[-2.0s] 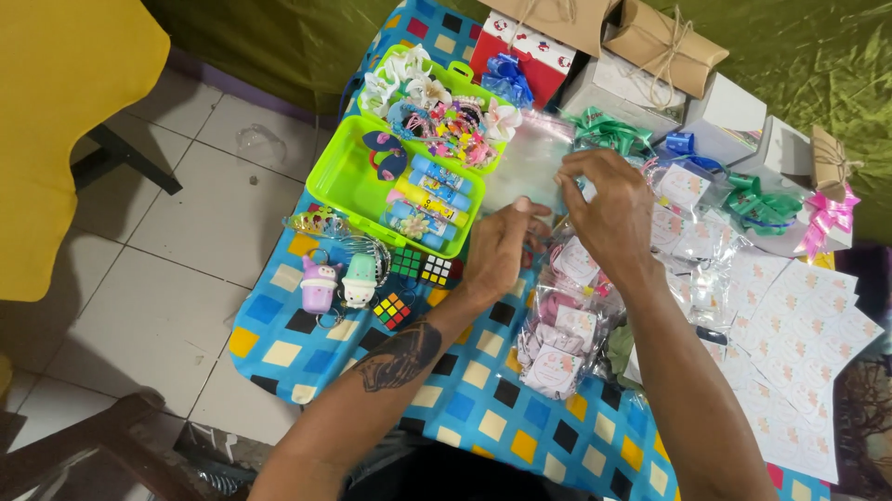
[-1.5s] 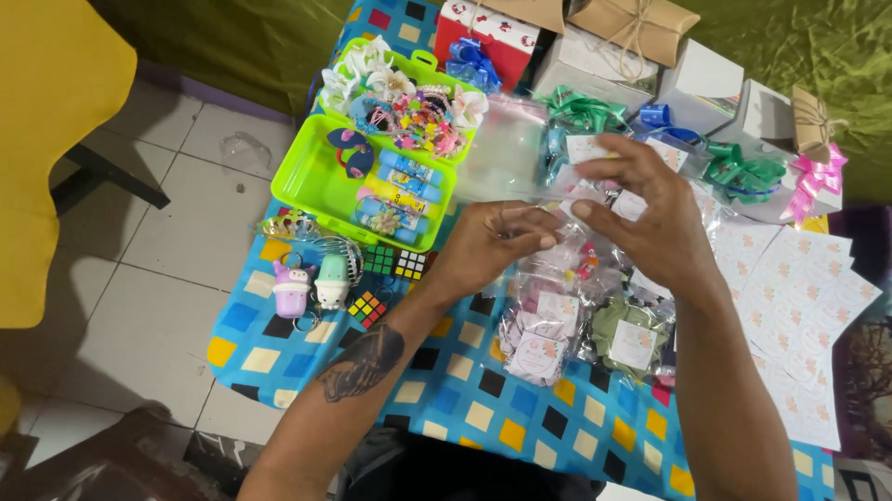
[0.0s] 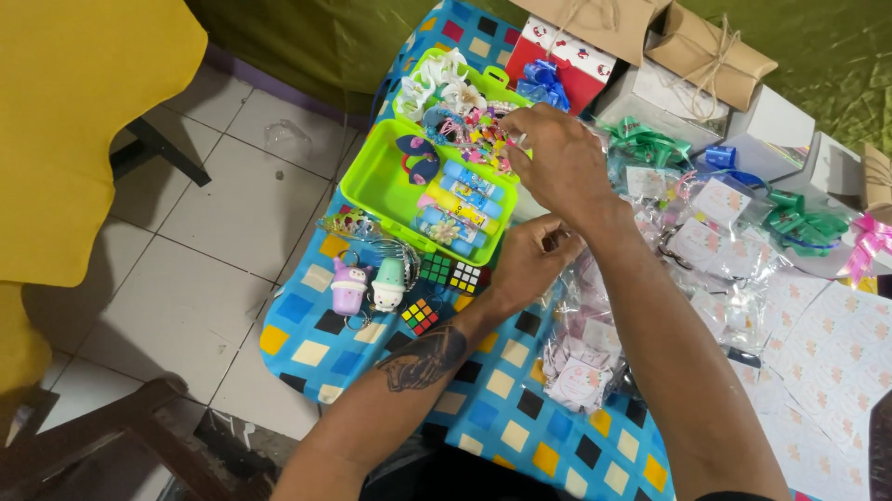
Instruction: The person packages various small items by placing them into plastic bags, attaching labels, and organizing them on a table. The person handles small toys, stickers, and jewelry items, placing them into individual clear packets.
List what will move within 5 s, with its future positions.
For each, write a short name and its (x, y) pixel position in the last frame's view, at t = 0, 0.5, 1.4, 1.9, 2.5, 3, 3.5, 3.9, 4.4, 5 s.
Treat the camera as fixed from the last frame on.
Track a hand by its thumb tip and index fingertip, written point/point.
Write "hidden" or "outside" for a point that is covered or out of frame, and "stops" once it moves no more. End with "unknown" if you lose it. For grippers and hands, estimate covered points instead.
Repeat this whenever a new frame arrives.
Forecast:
clear plastic bag: (574, 262) (604, 259) (662, 279) (666, 277) (623, 272) (627, 273) (632, 275) (651, 278) (661, 282) (659, 281)
colorful beaded hair tie: (505, 139) (561, 103) (652, 285) (648, 286) (607, 268) (607, 271) (614, 275) (633, 278) (641, 287) (638, 291)
floral thank-you label: hidden hidden hidden hidden hidden (789, 353) (822, 359) (826, 285) (802, 252) (694, 289)
left hand: (578, 237)/(584, 237) (603, 243)/(601, 246) (647, 286)/(647, 283) (630, 280)/(634, 276) (602, 249)/(606, 243) (603, 253)/(606, 247) (611, 259)/(614, 256) (630, 268)/(631, 263) (639, 289)/(640, 284) (640, 285)/(640, 279)
right hand: (515, 154)/(503, 135) (571, 102)/(571, 112) (687, 288)/(680, 259) (715, 291)/(703, 278) (820, 372)/(825, 360) (778, 359)/(793, 344) (811, 352)/(824, 357) (844, 264)/(856, 265) (843, 247)/(843, 242) (710, 304)/(698, 278)

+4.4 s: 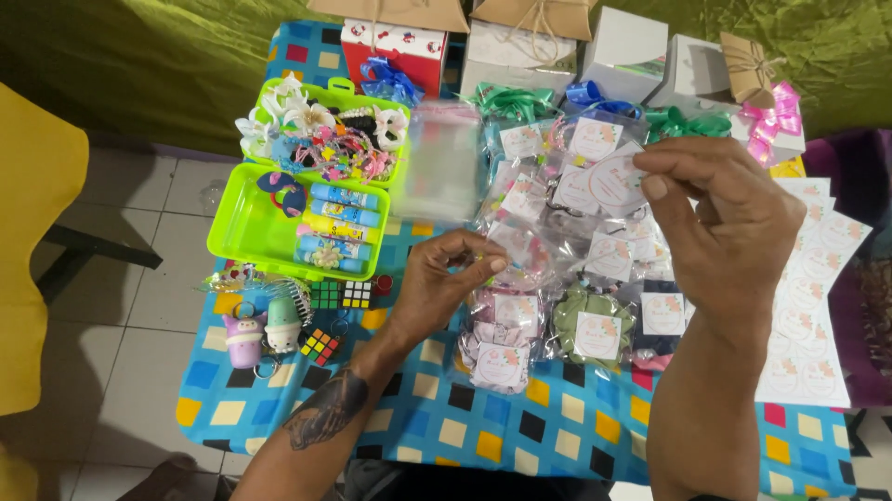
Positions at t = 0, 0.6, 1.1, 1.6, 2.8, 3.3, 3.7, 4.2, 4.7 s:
clear plastic bag: (521, 249) (518, 249) (520, 257) (525, 251) (508, 243) (501, 255) (506, 258) (514, 261) (515, 267)
colorful beaded hair tie: (505, 260) (500, 265) (497, 269) (497, 264) (477, 244) (480, 262) stops
floral thank-you label: (615, 185) (532, 252) (523, 258) (525, 257) (504, 251) (498, 264) (508, 267) (517, 263) (517, 269)
left hand: (503, 263)/(502, 258) (499, 259)/(499, 253) (509, 278)/(508, 239) (508, 283)/(513, 235) (485, 250)/(486, 228) (477, 235)/(478, 219) (456, 228)/(441, 197) (488, 247)/(482, 223) (503, 257)/(495, 240)
right hand: (648, 169)/(645, 164) (550, 263)/(531, 241) (538, 256)/(523, 245) (541, 251)/(536, 251) (581, 193)/(591, 181) (522, 247)/(513, 243) (542, 239)/(556, 229) (546, 246)/(548, 233) (532, 272)/(546, 246)

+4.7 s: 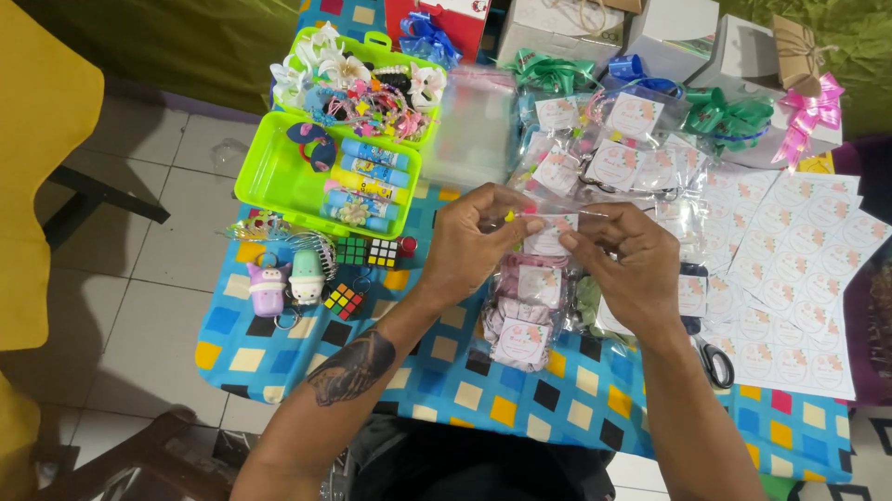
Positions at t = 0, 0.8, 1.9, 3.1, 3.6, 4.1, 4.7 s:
clear plastic bag: (546, 234) (569, 250) stops
colorful beaded hair tie: (516, 223) (544, 259) (538, 255) stops
floral thank-you label: (549, 235) (573, 247) stops
clear plastic bag: hidden hidden (466, 137) (522, 199) (518, 213) (493, 222) (501, 200)
colorful beaded hair tie with red charm: hidden hidden hidden hidden hidden (368, 105) (414, 43)
left hand: (539, 220)/(531, 203) (537, 242)/(544, 213) (444, 173)/(465, 157) (516, 208)/(507, 181) (518, 230)/(518, 209) (495, 198)/(490, 194) (486, 191)/(489, 188)
right hand: (565, 238)/(581, 213) (632, 221)/(641, 197) (488, 174)/(488, 176) (533, 206)/(532, 197) (535, 231)/(531, 231) (370, 97)/(379, 104) (424, 52)/(431, 48)

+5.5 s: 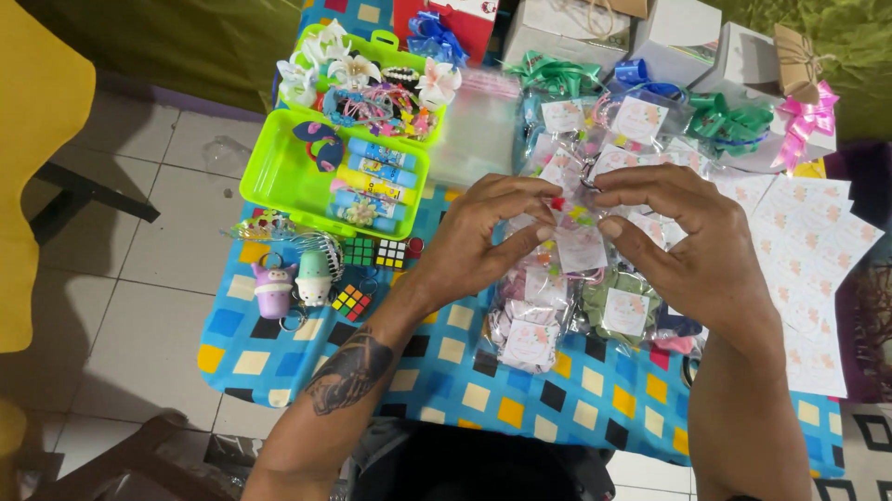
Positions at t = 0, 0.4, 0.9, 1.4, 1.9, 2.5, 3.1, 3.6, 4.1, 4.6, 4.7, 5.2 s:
clear plastic bag: (574, 220) (569, 214) (574, 196) (540, 190) (542, 200) (555, 208) (574, 204) (569, 220) stops
colorful beaded hair tie with red charm: (567, 209) (556, 224) (542, 211) (513, 191) (515, 195) (530, 207) (543, 224) (540, 227) (536, 220) (539, 218) (539, 216) (542, 209)
floral thank-you label: hidden hidden hidden hidden (735, 297) (784, 240) (663, 156) (578, 218) (570, 223) (571, 223) (571, 221) (562, 229)
left hand: (551, 229)/(556, 226) (549, 216)/(554, 216) (545, 221)/(552, 223) (517, 199)/(522, 201) (518, 202)/(519, 201) (532, 214)/(529, 224) (547, 233)/(513, 248) (550, 237)/(542, 245) (541, 234)/(538, 211) (543, 229)/(540, 210) (541, 226)/(539, 208) (538, 218)/(538, 210)
right hand: (600, 225)/(594, 200) (594, 232)/(587, 224) (651, 163)/(658, 157) (758, 244)/(755, 232) (741, 284)/(748, 283) (782, 250)/(831, 236) (688, 176)/(682, 160) (601, 230)/(583, 217) (594, 215)/(588, 206) (594, 215)/(594, 206) (590, 222)/(591, 216) (590, 221)/(586, 214)

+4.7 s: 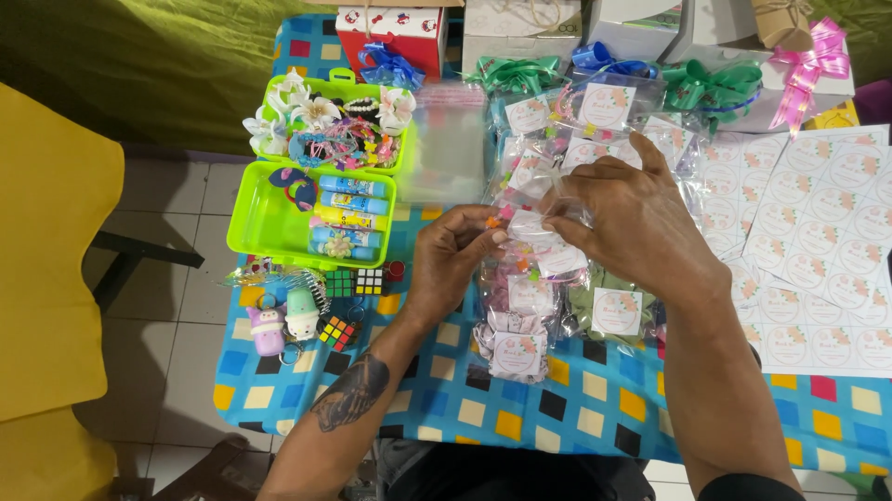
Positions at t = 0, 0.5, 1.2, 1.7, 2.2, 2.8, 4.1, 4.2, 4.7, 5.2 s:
clear plastic bag: (534, 224) (530, 227) (504, 201) (480, 212) (480, 202) (474, 211) (668, 286) (665, 268) (614, 263) (614, 263)
colorful beaded hair tie with red charm: (502, 225) (501, 218) (479, 200) (456, 218) (457, 200) (450, 195) (637, 281) (634, 259) (604, 249) (604, 249)
floral thank-you label: (531, 227) (527, 235) (501, 220) (487, 225) (489, 206) (480, 217) (678, 290) (674, 274) (638, 276) (638, 276)
left hand: (505, 236)/(501, 217) (497, 229)/(499, 220) (473, 208)/(466, 191) (425, 196)/(408, 182) (436, 194)/(430, 185) (460, 202)/(446, 194) (477, 210)/(481, 195) (475, 211)/(480, 196) (457, 212)/(469, 190) (443, 217)/(462, 216)
right hand: (550, 225)/(551, 220) (555, 223)/(551, 216) (520, 205)/(517, 185) (507, 174)/(536, 162) (506, 179)/(505, 172) (491, 207)/(508, 211) (701, 292)/(719, 252) (702, 271)/(724, 229) (638, 196)/(626, 173) (476, 198)/(476, 195)

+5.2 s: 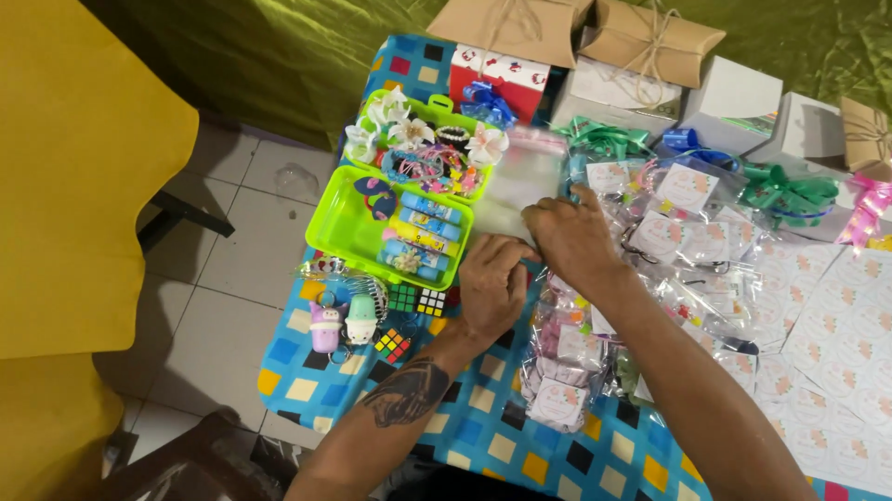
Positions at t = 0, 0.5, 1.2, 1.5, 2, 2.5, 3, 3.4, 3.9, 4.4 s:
clear plastic bag: (525, 188) (520, 217) (566, 261) (562, 263) (561, 277) (536, 281) (532, 270) (559, 276) (581, 294) (593, 310)
colorful beaded hair tie with blue charm: hidden hidden hidden hidden hidden hidden (453, 185) (499, 187) (626, 247) (618, 288)
left hand: (515, 258)/(536, 261) (496, 230)/(540, 241) (556, 269)/(555, 261) (555, 268)/(553, 253) (560, 294)/(562, 232) (544, 270)/(542, 271) (557, 275)/(550, 267) (543, 271)/(545, 266) (569, 306)/(576, 298) (580, 320)/(586, 308)
right hand: (536, 240)/(538, 237) (545, 212)/(547, 212) (580, 254)/(580, 250) (574, 265)/(576, 261) (577, 293)/(579, 297) (491, 227)/(479, 217) (455, 204)/(448, 193) (504, 172)/(494, 159) (648, 224)/(649, 216) (640, 273)/(623, 260)

